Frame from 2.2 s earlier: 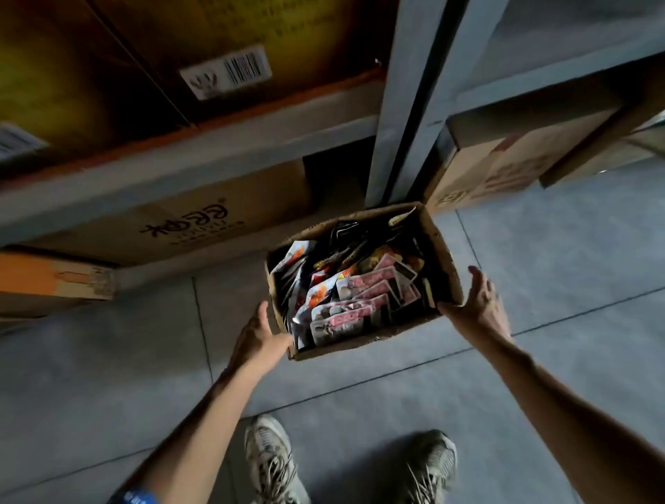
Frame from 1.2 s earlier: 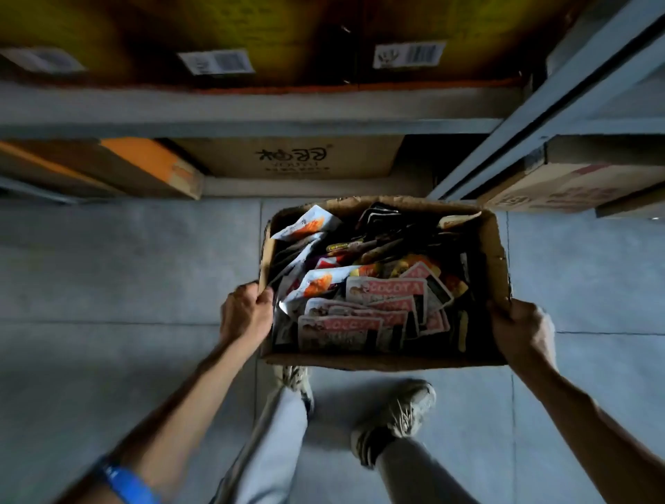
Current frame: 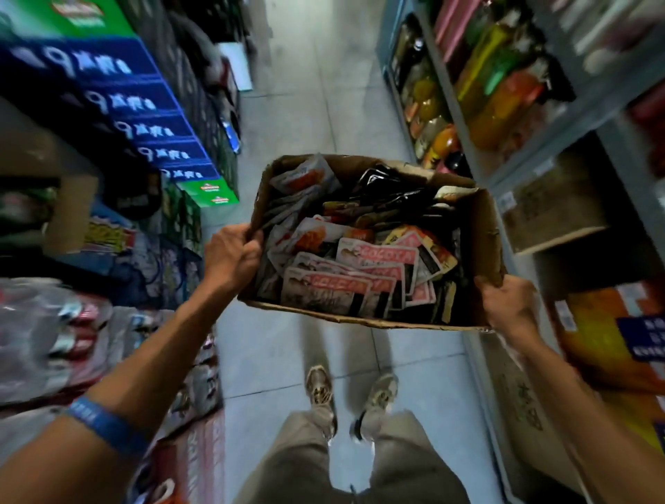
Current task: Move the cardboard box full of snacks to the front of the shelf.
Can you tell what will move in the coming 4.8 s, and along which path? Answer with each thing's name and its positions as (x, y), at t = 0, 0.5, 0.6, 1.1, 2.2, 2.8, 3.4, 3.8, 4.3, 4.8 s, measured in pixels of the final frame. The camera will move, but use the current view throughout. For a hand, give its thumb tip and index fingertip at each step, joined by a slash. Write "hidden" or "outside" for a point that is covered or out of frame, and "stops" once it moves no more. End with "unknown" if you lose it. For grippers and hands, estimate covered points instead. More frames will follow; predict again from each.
open cardboard box of snacks: (372, 243) (356, 128) (358, 96) outside outside outside outside outside outside outside
left hand: (265, 228)/(258, 247) (259, 118)/(257, 140) (263, 93)/(261, 114) outside outside outside outside outside outside outside
right hand: (474, 276)/(479, 295) (444, 144)/(447, 156) (442, 117)/(445, 128) outside outside outside outside outside outside outside

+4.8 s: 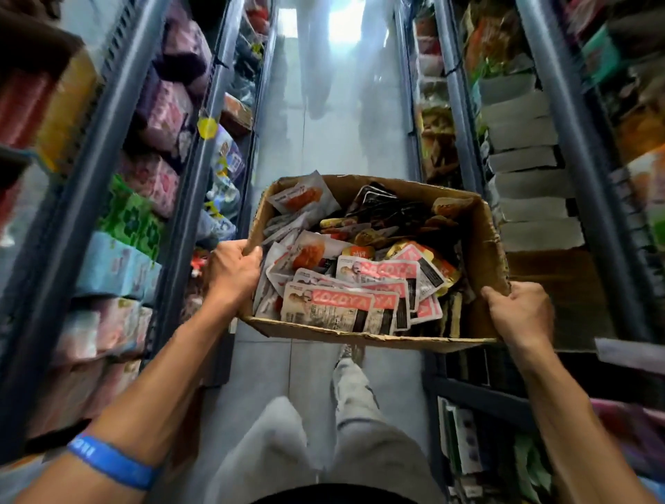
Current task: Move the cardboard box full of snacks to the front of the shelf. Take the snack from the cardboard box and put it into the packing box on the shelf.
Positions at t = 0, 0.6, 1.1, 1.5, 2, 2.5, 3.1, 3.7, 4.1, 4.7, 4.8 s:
open cardboard box of snacks: (376, 262) (410, 98) (450, 34) (456, 31) (428, 61) (387, 142) (384, 204) (389, 206) stops
left hand: (260, 248)/(259, 270) (322, 58)/(318, 75) outside outside (417, 6)/(407, 16) (390, 89)/(384, 97) (384, 165)/(379, 168) (392, 178)/(394, 181) unknown
right hand: (482, 285)/(483, 303) (499, 114)/(498, 121) (529, 62)/(531, 62) (515, 69)/(510, 69) (441, 108)/(436, 96) (385, 183)/(374, 186) (385, 239)/(376, 243) (389, 238)/(385, 245) (393, 219)/(392, 232) (395, 208)/(400, 214) (400, 207)/(408, 212)

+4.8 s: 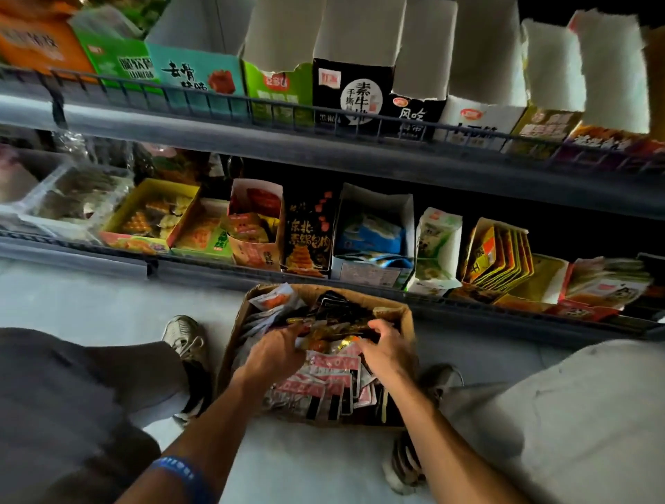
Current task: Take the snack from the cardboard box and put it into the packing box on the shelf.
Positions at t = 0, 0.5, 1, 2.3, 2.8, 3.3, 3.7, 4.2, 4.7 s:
bunch of black snack packets: hidden (325, 306) (326, 313) (327, 284) (356, 211) (324, 181) (360, 198) (353, 195) (351, 184)
left hand: (310, 337)/(311, 329) (300, 330)/(305, 322) (302, 335)/(309, 333) (307, 326)/(311, 331) (278, 159)/(320, 186) (352, 168)/(335, 152) (367, 165)/(373, 164) (343, 159)/(338, 151) (326, 153)/(325, 145)
right hand: (361, 334)/(370, 318) (331, 318)/(333, 288) (334, 324)/(333, 309) (343, 266)/(344, 262) (387, 181)/(382, 175) (361, 193)/(358, 190) (391, 159)/(395, 152) (375, 174)/(366, 167) (380, 172)/(379, 151)

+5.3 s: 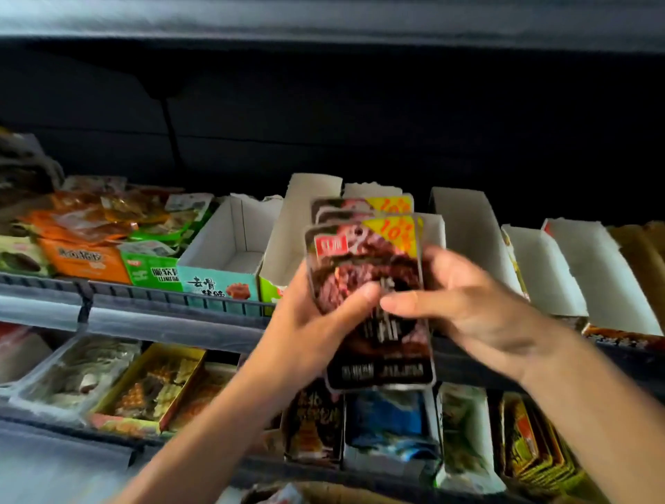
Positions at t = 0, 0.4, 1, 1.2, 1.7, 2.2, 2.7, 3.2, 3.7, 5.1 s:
bunch of black snack packets: (371, 296) (370, 182) (367, 238) stops
left hand: (378, 280)/(362, 251) (368, 210)/(356, 187) (352, 221)/(350, 180) (348, 214)/(341, 207) (356, 246)/(354, 212) (314, 449)/(304, 403) outside outside outside outside
right hand: (380, 303)/(368, 251) (377, 202)/(382, 160) (389, 214)/(389, 187) (401, 205)/(401, 192) (377, 229)/(387, 196) (381, 443)/(386, 411) outside outside outside outside

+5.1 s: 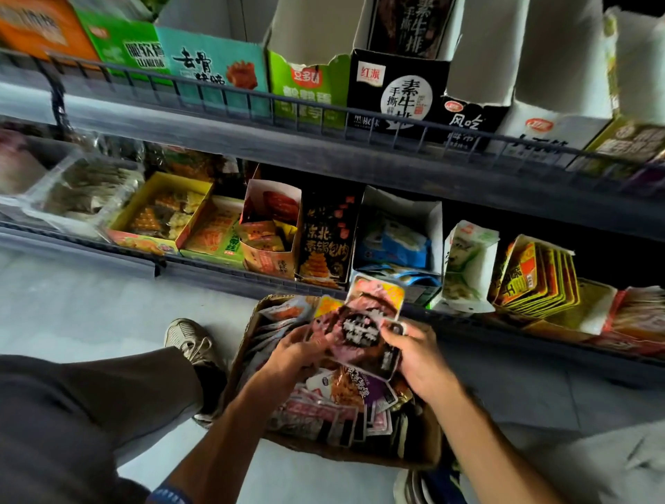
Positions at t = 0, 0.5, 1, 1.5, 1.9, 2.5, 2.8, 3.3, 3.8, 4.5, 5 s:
bunch of black snack packets: (359, 327) (335, 339) (323, 348) (255, 332) (260, 336) (255, 341) (253, 343) (241, 325) (281, 326) (304, 316) (324, 292)
black snack packet: hidden hidden hidden hidden hidden hidden hidden hidden (379, 364) (362, 272) (336, 281)
small yellow snack packet: hidden hidden hidden hidden hidden hidden hidden (339, 301) (394, 314) (357, 368) (357, 368)
left hand: (336, 345)/(332, 337) (321, 322)/(327, 317) (347, 353)/(333, 340) (264, 326)/(256, 317) (265, 329)/(258, 320) (260, 333)/(251, 327) (257, 334)/(249, 327) (249, 317)/(238, 316) (288, 325)/(280, 318) (309, 302)/(305, 301) (327, 303)/(323, 287)
right hand: (374, 335)/(373, 326) (343, 344)/(346, 340) (326, 375)/(326, 369) (330, 325)/(330, 308) (320, 337)/(317, 323) (310, 339)/(311, 323) (311, 332)/(305, 335) (361, 291)/(361, 298) (409, 314)/(408, 316) (398, 295)/(396, 293) (368, 282)/(377, 273)

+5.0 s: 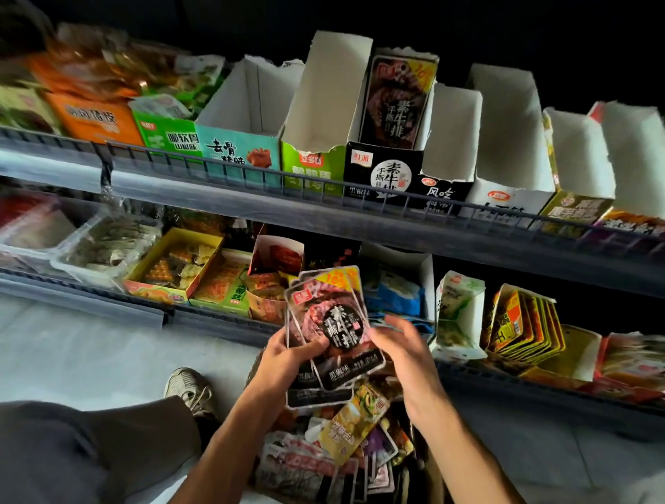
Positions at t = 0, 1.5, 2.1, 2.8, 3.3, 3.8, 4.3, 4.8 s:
bunch of black snack packets: (324, 338) (389, 123) (394, 100) (392, 118) stops
black snack packet: (336, 327) (388, 127) (393, 105) (392, 119) stops
bunch of white snack packets: hidden hidden hidden hidden (290, 365) (290, 375) (285, 366) (337, 335)
left hand: (328, 347)/(323, 333) (374, 79)/(364, 69) (365, 126)/(379, 103) (317, 357)/(319, 325) (306, 384)/(286, 353) (286, 378)/(280, 368) (280, 363)/(275, 359) (295, 336)/(295, 332)
right hand: (364, 328)/(372, 320) (435, 91)/(432, 78) (380, 138)/(379, 145) (358, 348)/(356, 336) (331, 457)/(327, 436) (344, 443)/(342, 436) (354, 419)/(351, 413) (310, 399)/(303, 372)

